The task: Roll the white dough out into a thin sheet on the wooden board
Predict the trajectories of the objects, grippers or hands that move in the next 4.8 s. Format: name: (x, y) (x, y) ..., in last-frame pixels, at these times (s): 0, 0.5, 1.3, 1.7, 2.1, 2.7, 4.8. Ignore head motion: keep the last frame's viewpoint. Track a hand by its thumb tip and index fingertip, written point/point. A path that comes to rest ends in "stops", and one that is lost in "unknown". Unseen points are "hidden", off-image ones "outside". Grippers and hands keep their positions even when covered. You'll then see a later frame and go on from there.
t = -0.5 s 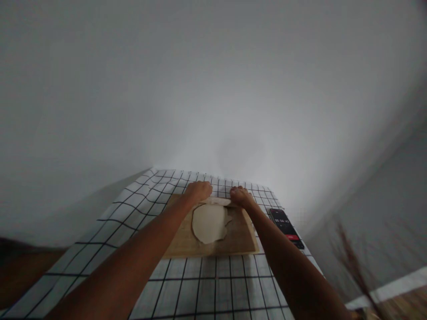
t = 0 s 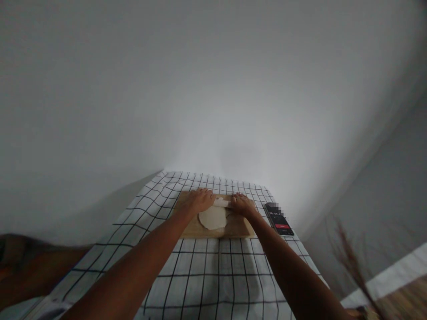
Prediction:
light wooden rolling pin: (221, 204) (219, 216) (222, 206) (220, 201) (219, 202) (221, 206) (220, 200)
right hand: (233, 200)/(232, 198) (230, 225)/(230, 215) (232, 196)/(231, 197) (229, 188)/(229, 191) (230, 195)/(230, 195) (232, 202)/(231, 202) unknown

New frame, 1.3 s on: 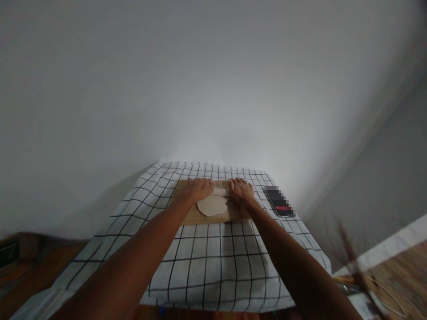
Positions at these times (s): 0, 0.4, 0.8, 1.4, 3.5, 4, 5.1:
light wooden rolling pin: (221, 192) (219, 188) (218, 189) (220, 192) (219, 187) (219, 197) (217, 201)
left hand: (213, 184)/(212, 184) (212, 175)/(212, 176) (211, 180)/(211, 178) (212, 188)/(210, 183) (213, 179)/(214, 177) (210, 191)/(213, 185) (208, 201)/(210, 192)
right hand: (230, 182)/(230, 183) (227, 174)/(228, 177) (229, 181)/(229, 181) (231, 188)/(230, 188) unknown

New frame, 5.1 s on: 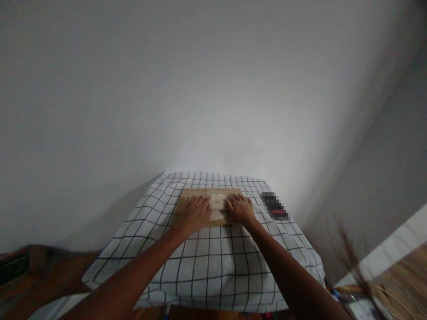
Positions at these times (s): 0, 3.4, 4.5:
light wooden rolling pin: (218, 206) (219, 195) (216, 211)
left hand: (210, 206)/(212, 198) (213, 188)/(213, 188) (212, 229)/(209, 211)
right hand: (227, 201)/(227, 201) (227, 185)/(228, 187) (227, 214)/(224, 204)

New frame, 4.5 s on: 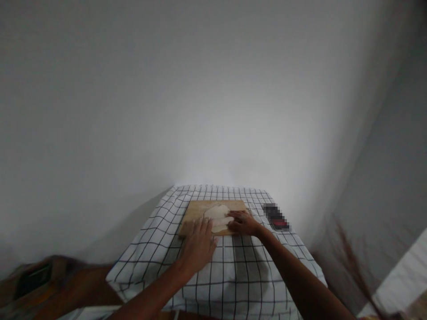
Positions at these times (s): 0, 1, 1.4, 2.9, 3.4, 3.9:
light wooden rolling pin: (220, 222) (217, 205) (218, 205) (217, 219) (219, 210) (218, 205)
right hand: (230, 225)/(228, 216) (228, 197)/(228, 201) (227, 197)/(228, 200) (225, 222)/(231, 216) (226, 203)/(226, 205) (224, 196)/(225, 200)

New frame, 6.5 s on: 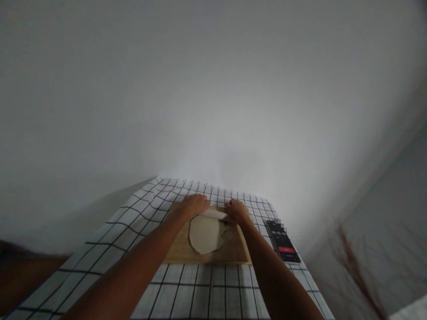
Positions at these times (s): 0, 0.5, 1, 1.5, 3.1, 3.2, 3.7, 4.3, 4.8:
light wooden rolling pin: (214, 214) (215, 217) (214, 221) (204, 251) (235, 204) (234, 205) (223, 244) (231, 230) (218, 242)
left hand: (208, 201)/(205, 204) (207, 207)/(206, 206) (201, 217)/(206, 213) (191, 250)/(199, 243) (210, 219)/(212, 210) (208, 216)/(210, 214) (186, 216)/(189, 210) stops
right hand: (228, 204)/(229, 206) (231, 213)/(228, 212) (227, 222)/(227, 219) (224, 245)/(223, 242) (235, 223)/(238, 226) (235, 223)/(238, 225) (236, 272)/(239, 271) (238, 261)/(242, 259) (230, 264)/(236, 265)

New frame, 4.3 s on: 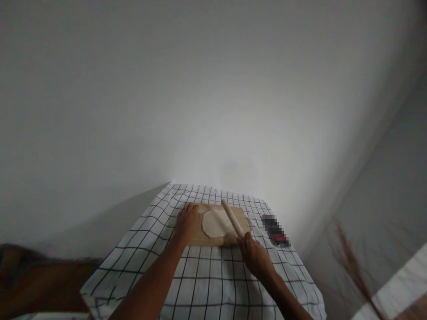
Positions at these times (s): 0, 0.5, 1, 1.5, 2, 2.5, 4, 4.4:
light wooden rolling pin: (234, 221) (225, 231) (218, 233) (217, 244) (225, 241) (227, 241) (220, 243) (220, 237)
left hand: (199, 213)/(201, 209) (199, 213)/(200, 209) (193, 204)/(193, 206) (195, 208)/(194, 207) (195, 208)/(195, 206) (197, 203)/(199, 202) (212, 220)/(217, 213) (224, 215)/(227, 210)
right hand: (240, 243)/(243, 243) (235, 246)/(239, 248) (229, 254)/(234, 253) (232, 262)/(236, 263) (239, 259)/(243, 261) (240, 259)/(245, 260) (228, 252)/(232, 254) (231, 246)/(233, 257)

